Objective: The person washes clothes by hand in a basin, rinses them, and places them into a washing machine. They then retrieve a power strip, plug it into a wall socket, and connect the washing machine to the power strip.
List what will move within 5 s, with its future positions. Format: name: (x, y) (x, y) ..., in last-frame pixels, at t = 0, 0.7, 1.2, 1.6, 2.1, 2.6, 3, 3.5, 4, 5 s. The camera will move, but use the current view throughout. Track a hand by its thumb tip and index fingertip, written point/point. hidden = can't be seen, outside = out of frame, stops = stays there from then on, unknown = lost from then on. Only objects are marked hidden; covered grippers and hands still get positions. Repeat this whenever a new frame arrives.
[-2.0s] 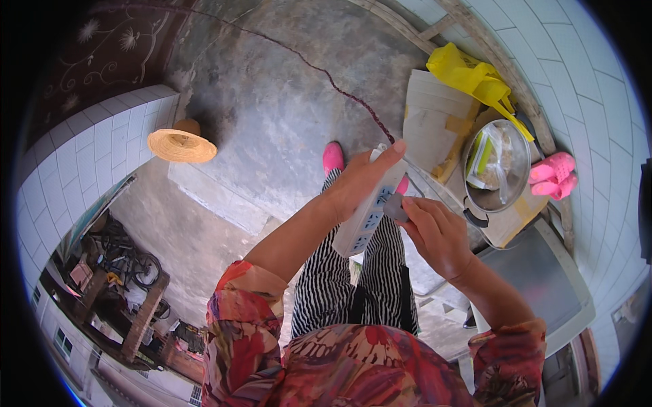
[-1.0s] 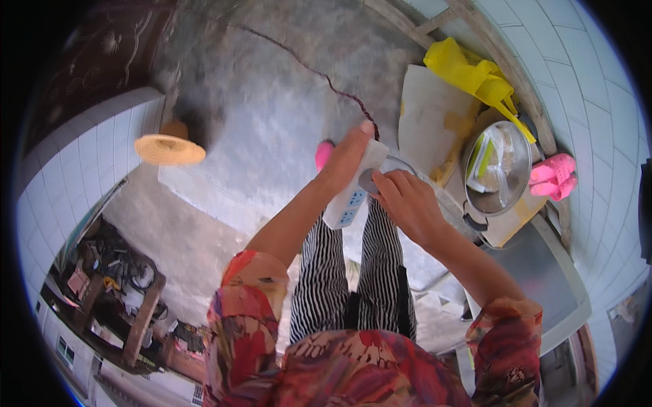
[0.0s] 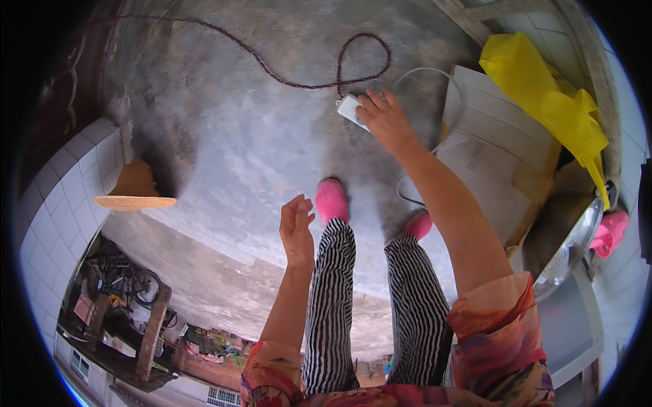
white power strip with dark twisted cord: (356, 112) (366, 128) (366, 128) (366, 128) hidden hidden hidden hidden hidden hidden
left hand: (302, 205)/(304, 198) (271, 347)/(257, 336) (152, 372)/(121, 371) (78, 320)/(74, 311) unknown
right hand: (365, 121)/(359, 113) (439, 370)/(440, 365) (458, 377)/(463, 368) outside unknown

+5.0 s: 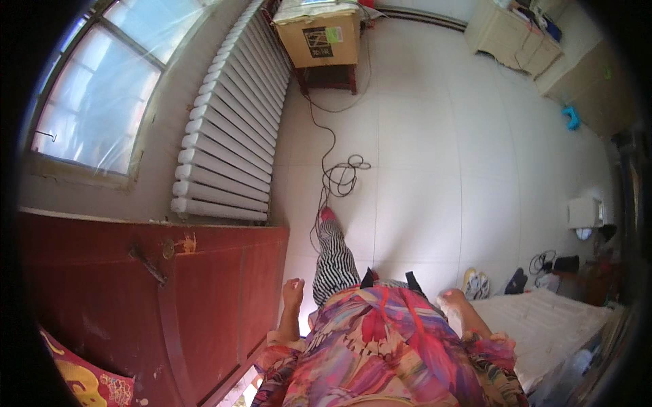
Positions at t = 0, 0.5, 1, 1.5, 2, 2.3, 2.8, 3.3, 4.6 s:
left hand: (302, 282)/(298, 281) (290, 224)/(288, 224) (360, 77)/(359, 82) (397, 11)/(395, 14) outside outside outside outside (374, 12)/(374, 15)
right hand: (441, 297)/(444, 300) (425, 209)/(429, 213) (467, 149)/(470, 152) (431, 19)/(429, 21) outside outside outside outside outside

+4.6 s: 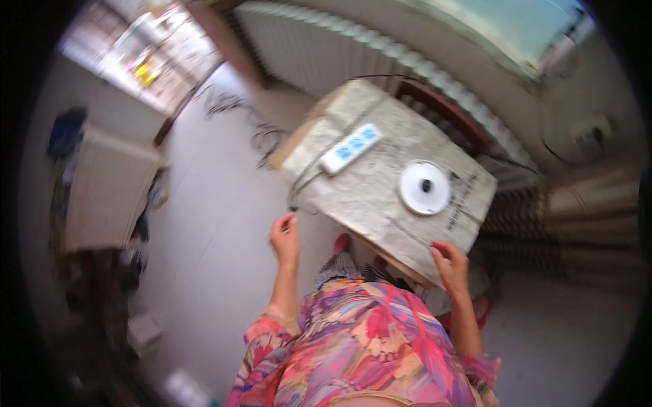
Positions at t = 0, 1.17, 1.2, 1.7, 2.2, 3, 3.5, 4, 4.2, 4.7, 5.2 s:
grey kettle base plug with cord: (579, 137) (579, 137) (579, 137) (579, 137) (579, 137) (581, 139) (575, 144) (556, 153) (548, 149) (556, 160) (561, 150)
left hand: (292, 219)/(291, 216) (335, 207)/(334, 204) (335, 207)/(334, 204) (344, 212)/(340, 217) (366, 207)/(364, 214) (396, 189)/(393, 194) (408, 197)/(404, 203) (431, 210)/(428, 161) (430, 213)/(430, 162) (468, 208)/(478, 174) (541, 164)/(539, 164)
right hand: (433, 251)/(435, 244) (449, 264)/(450, 257) (449, 264)/(451, 257) (451, 264)/(453, 257) (542, 209)/(544, 210) (577, 143)/(582, 141) (570, 150)/(578, 147) (549, 157)/(557, 151) (541, 154)/(549, 148) (547, 164)/(556, 160) (556, 154)/(564, 148)

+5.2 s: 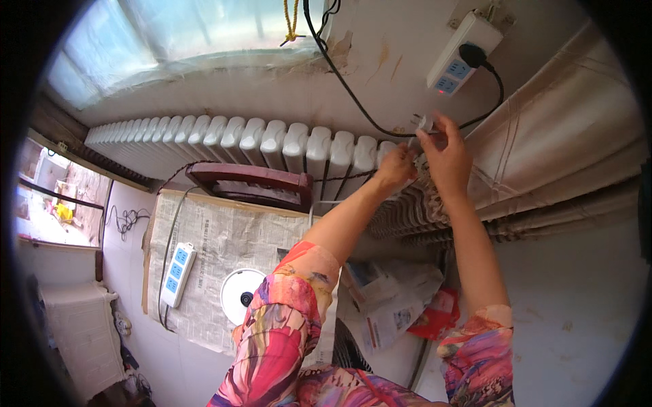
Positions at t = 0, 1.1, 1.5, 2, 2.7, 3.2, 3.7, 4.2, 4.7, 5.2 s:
grey kettle base plug with cord: (425, 124) (209, 221) (210, 248) stops
cream plug with dark twisted cord: hidden (424, 163) (423, 166) (430, 167) (446, 130) (450, 120) (451, 114) (449, 104) (447, 101) (447, 97)
left hand: (414, 153)/(415, 151) (206, 221)/(221, 214) (277, 220)/(286, 215) (414, 176)/(414, 158) (444, 169)/(429, 169) (451, 129)/(439, 112) (442, 122)/(438, 107) (439, 111)/(429, 106) (435, 110)/(427, 107) (437, 105)/(420, 100)
right hand: (419, 135)/(432, 116) (409, 188)/(414, 172) (423, 179)/(434, 167) (429, 177)/(436, 172) (441, 138)/(461, 133) (444, 131)/(466, 121) (468, 152)/(486, 146) (457, 117)/(470, 105) (457, 114)/(466, 101) (456, 109)/(466, 112)

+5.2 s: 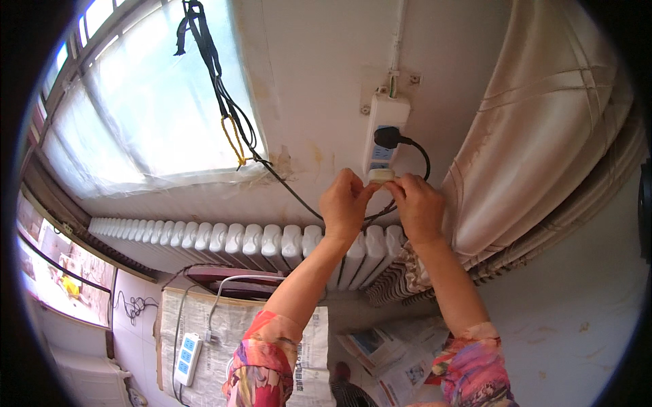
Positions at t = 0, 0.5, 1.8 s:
left hand: (375, 186)/(358, 187) (379, 179)/(367, 158) (381, 176)/(369, 155)

